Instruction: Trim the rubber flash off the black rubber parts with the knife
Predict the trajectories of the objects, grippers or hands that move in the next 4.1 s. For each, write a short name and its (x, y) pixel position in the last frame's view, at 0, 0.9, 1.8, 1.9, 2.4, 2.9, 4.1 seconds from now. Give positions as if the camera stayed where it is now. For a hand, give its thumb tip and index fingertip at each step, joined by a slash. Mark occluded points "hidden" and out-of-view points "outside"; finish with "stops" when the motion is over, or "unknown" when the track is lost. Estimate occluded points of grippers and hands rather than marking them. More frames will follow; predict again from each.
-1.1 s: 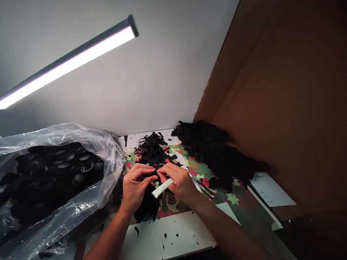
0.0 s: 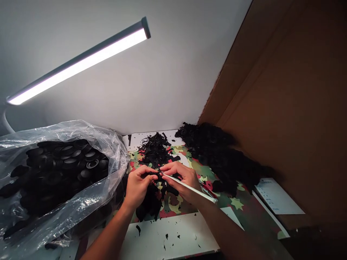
white-handled knife: (189, 188) (191, 182) (176, 199) (179, 201) (189, 181) (191, 182) (194, 173)
small black rubber part: (157, 173) (158, 178) (153, 176) (151, 176) (155, 181) (157, 175) (157, 175)
left hand: (157, 175)/(157, 174) (159, 177)/(160, 177) (159, 177)/(158, 176) (159, 177)/(157, 176) (162, 184)/(158, 180) (156, 174)/(155, 175) (153, 173)/(153, 175)
right hand: (163, 176)/(163, 178) (167, 167)/(165, 171) (160, 177)/(156, 182) (160, 179)/(156, 183) (172, 162)/(168, 164) (165, 171)/(167, 177) (172, 167)/(173, 172)

